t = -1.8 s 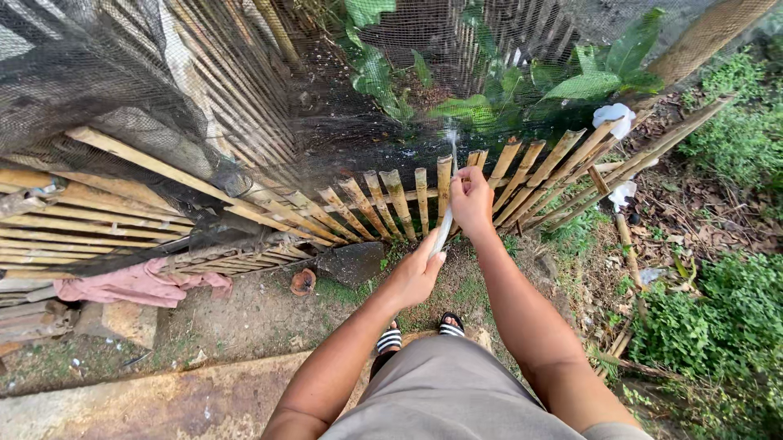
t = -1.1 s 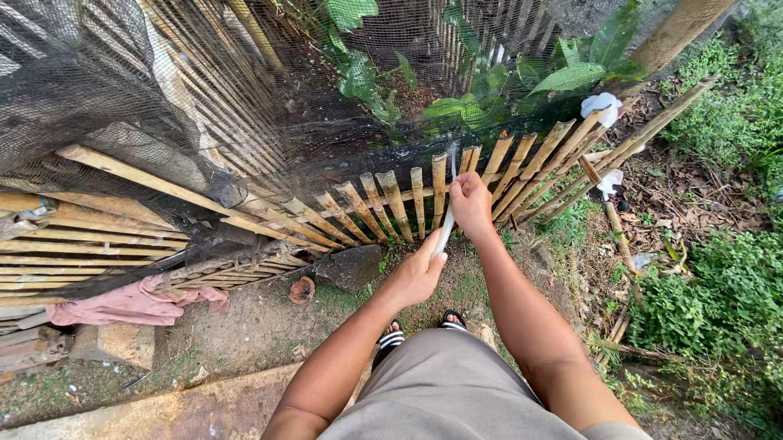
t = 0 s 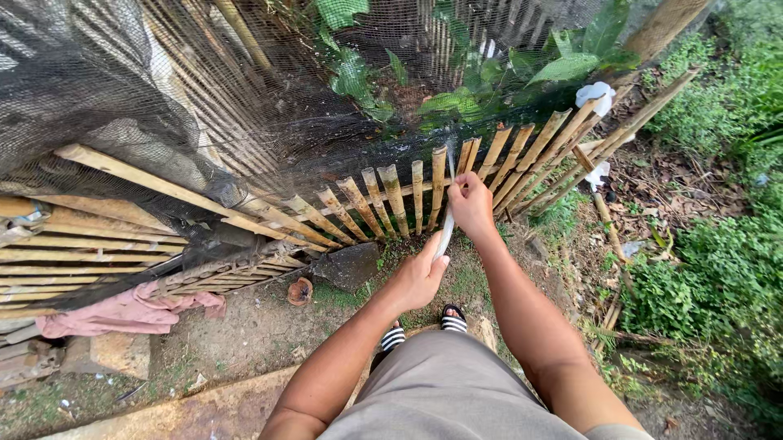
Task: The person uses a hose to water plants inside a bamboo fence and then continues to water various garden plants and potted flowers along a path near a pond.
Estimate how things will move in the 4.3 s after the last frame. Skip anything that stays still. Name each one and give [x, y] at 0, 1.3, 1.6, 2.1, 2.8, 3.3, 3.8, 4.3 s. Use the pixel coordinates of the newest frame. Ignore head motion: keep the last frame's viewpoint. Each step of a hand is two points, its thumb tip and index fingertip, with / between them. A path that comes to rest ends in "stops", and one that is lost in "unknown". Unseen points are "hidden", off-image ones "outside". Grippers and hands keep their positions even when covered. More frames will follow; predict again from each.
translucent white garden hose: [447, 231] [439, 247] [443, 242] [461, 235] [457, 266] [328, 348] outside outside
left hand: [445, 259]/[439, 230] [431, 279]/[428, 246] [440, 272]/[435, 238] [465, 266]/[454, 231] [462, 290]/[449, 262] [342, 367]/[312, 347] outside outside
right hand: [453, 186]/[456, 183] [449, 197]/[452, 194] [449, 189]/[453, 187] [459, 186]/[462, 181] [452, 210]/[455, 205] [287, 290]/[286, 288] outside outside

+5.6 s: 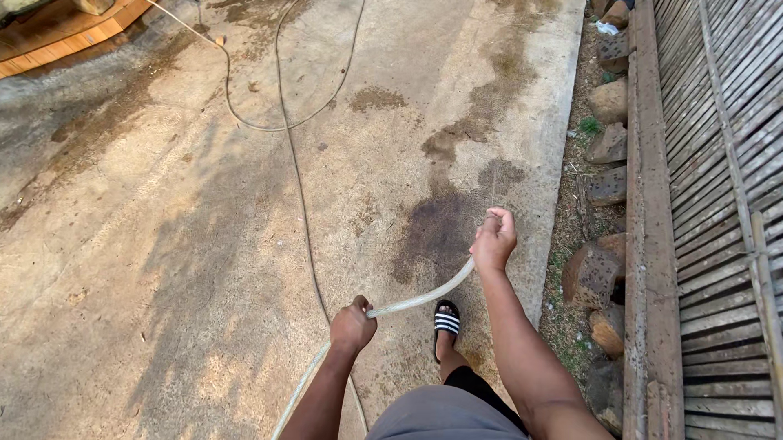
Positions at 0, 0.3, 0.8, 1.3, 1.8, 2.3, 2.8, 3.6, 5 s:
translucent white garden hose: [422, 299] [431, 203] [407, 105] [424, 17] outside outside outside outside outside
left hand: [371, 307]/[366, 308] [387, 217]/[383, 222] [375, 133]/[375, 139] [399, 34]/[396, 41] outside outside outside outside outside
right hand: [491, 215]/[488, 212] [485, 122]/[481, 121] [424, 33]/[423, 32] outside outside outside outside outside outside

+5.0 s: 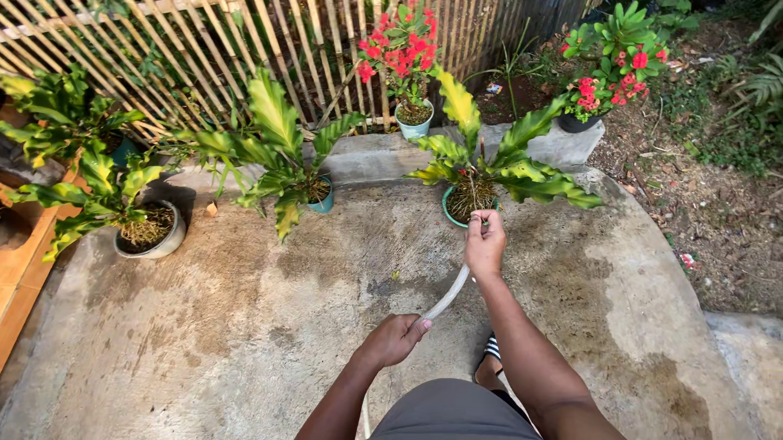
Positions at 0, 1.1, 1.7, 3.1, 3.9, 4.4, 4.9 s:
translucent white garden hose: [450, 295] [700, 158] [776, 73] outside outside outside outside
left hand: [431, 321]/[412, 341] [695, 165]/[674, 183] [766, 82]/[743, 102] outside outside outside outside
right hand: [473, 215]/[474, 215] [706, 105]/[702, 104] outside outside outside outside outside

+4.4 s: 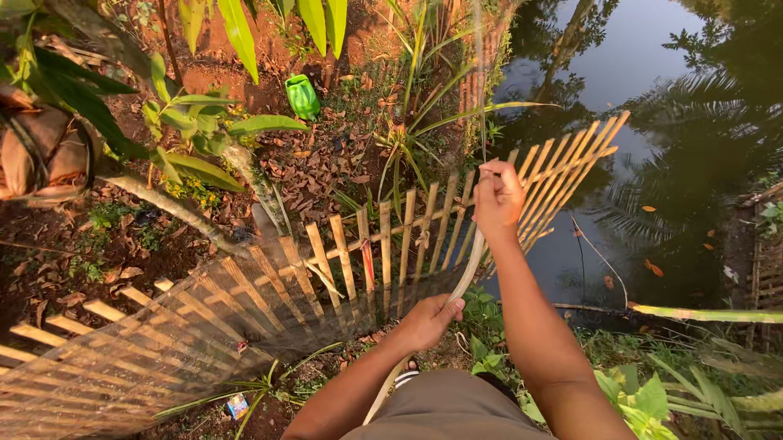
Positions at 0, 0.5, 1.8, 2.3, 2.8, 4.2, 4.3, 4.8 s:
translucent white garden hose: [471, 268] [460, 234] [469, 212] [474, 206] [481, 207] [445, 226] [443, 229] [443, 212]
left hand: [460, 300]/[454, 320] [451, 264]/[447, 283] [459, 241]/[455, 261] [465, 234]/[460, 256] [473, 237]/[468, 256] [438, 246]/[439, 259] [439, 249]/[440, 260] [441, 230]/[444, 235]
right hand: [485, 175]/[481, 169] [474, 144]/[469, 140] [478, 129]/[474, 127] [483, 125]/[480, 121] [486, 128]/[483, 125] [449, 161]/[450, 160] [445, 167]/[447, 163] [454, 155]/[450, 158]

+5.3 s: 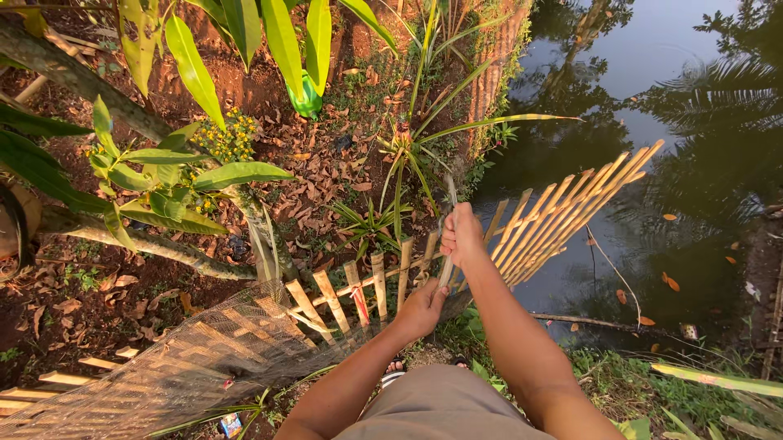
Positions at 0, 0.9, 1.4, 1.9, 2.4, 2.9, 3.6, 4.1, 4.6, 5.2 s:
translucent white garden hose: [447, 271] [459, 271] [459, 264] [456, 255] [452, 252] [454, 256] [457, 257] [432, 265] [416, 264] [407, 268]
left hand: [446, 290]/[445, 291] [456, 289]/[455, 293] [457, 281]/[456, 285] [454, 275]/[453, 280] [452, 270]/[451, 275] [454, 274]/[452, 278] [456, 276]/[456, 279] [434, 286]/[439, 290] [410, 290]/[419, 291] [402, 297]/[414, 303]
right hand: [457, 206]/[453, 225] [472, 207]/[467, 225] [470, 200]/[465, 218] [462, 187]/[458, 208] [456, 186]/[454, 205] [462, 188]/[458, 209] [458, 194]/[458, 210] [418, 205]/[421, 220] [410, 196]/[409, 214] [395, 200]/[396, 215]

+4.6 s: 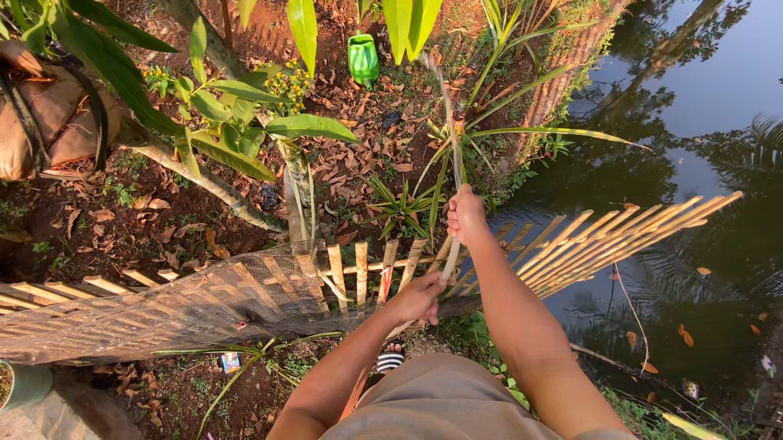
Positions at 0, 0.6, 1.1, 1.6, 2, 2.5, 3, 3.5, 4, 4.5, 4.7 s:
translucent white garden hose: [453, 258] [443, 259] [431, 259] [433, 261] [438, 257] [451, 254] [448, 250] [447, 247] [440, 244] stops
left hand: [442, 281]/[449, 284] [432, 287]/[441, 295] [418, 285]/[427, 294] [422, 287]/[430, 295] [433, 286]/[441, 293] [448, 282]/[455, 288] [448, 277]/[456, 282] [446, 274]/[453, 281] [441, 270]/[447, 276] stops
right hand: [461, 188]/[456, 206] [446, 188]/[443, 204] [434, 191]/[433, 206] [433, 192]/[434, 206] [416, 182]/[424, 203] [420, 182]/[423, 206] [419, 180]/[426, 199] [417, 176]/[424, 195] [410, 173]/[416, 192] stops

